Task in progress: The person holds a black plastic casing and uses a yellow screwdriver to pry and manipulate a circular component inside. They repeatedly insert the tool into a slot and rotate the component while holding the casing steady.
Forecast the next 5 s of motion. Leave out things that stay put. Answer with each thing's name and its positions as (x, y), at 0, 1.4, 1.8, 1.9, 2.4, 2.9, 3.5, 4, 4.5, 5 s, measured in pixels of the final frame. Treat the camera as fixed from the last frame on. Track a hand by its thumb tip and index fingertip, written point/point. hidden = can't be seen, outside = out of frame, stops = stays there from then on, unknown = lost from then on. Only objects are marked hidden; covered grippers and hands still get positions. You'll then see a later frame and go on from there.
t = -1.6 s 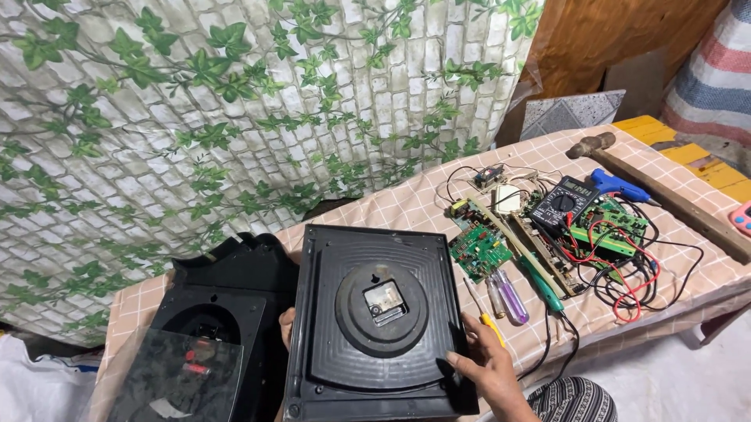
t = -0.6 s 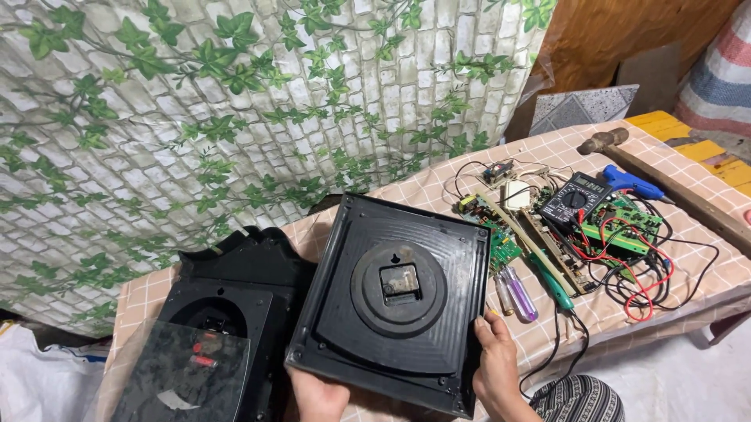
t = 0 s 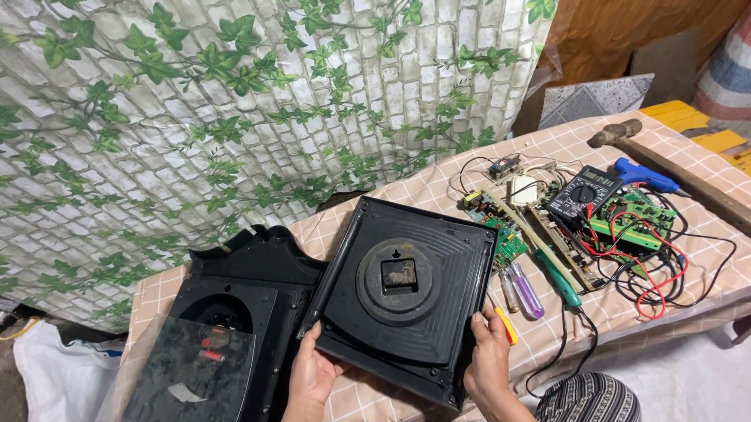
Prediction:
yellow-handled screwdriver: (502, 318) (523, 328) (493, 324) (479, 309) (436, 282) (435, 284) stops
left hand: (320, 325)/(330, 319) (348, 358)/(348, 369) (374, 320)/(362, 296) (394, 311)/(365, 275) (401, 308)/(374, 270) stops
right hand: (478, 317)/(481, 306) (525, 341)/(530, 339) (504, 342)/(503, 326) (489, 325)/(486, 315) (444, 290)/(439, 287) (444, 293)/(438, 287) (446, 303)/(445, 292) (442, 307)/(444, 295) (439, 313)/(445, 301) (445, 307)/(444, 300)

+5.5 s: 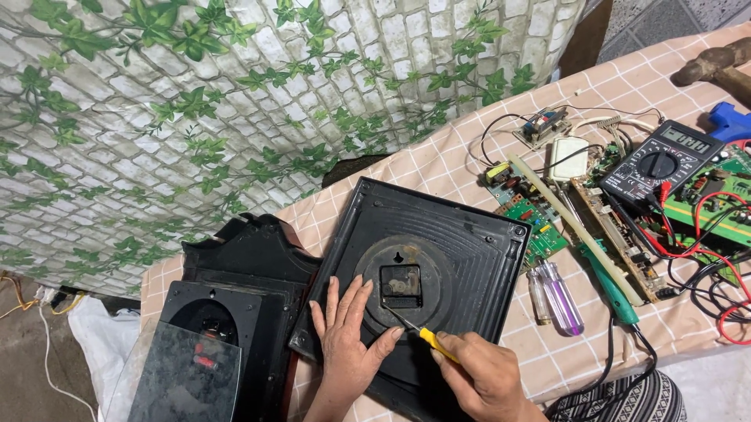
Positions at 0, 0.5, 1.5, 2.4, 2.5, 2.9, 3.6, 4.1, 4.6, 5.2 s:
yellow-handled screwdriver: (426, 334) (404, 323) (401, 325) (405, 320) (405, 320) (403, 322) (410, 321) (408, 317) (405, 323) (405, 323)
right hand: (435, 355)/(439, 339) (420, 348)/(409, 325) (418, 359)/(410, 327) (418, 334)/(412, 321) (418, 335)/(412, 320) (417, 342)/(410, 322) (427, 339)/(419, 326) (420, 333)/(415, 319) (415, 342)/(413, 326) (417, 343)/(414, 325)

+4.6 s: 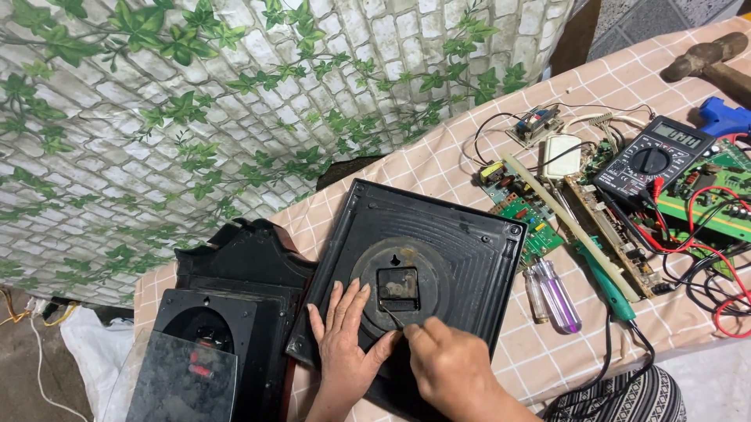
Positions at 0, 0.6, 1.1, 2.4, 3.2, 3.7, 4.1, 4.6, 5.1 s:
yellow-handled screwdriver: (401, 326) (401, 327) (400, 326) (402, 324) (404, 315) (404, 314) (407, 318) (465, 329) (503, 339)
left hand: (396, 333)/(368, 289) (397, 332)/(368, 289) (398, 335)/(369, 290) (397, 332)/(373, 292) (399, 336)/(373, 292) (396, 335)/(372, 292) (397, 333)/(375, 291) (346, 343)/(324, 310) (321, 381)/(336, 367)
right hand: (412, 345)/(409, 329) (414, 346)/(411, 328) (413, 349)/(413, 328) (417, 349)/(414, 327) (422, 333)/(418, 323) (420, 332)/(420, 328) (421, 332)/(414, 318) (465, 341)/(460, 320) (499, 344)/(503, 349)

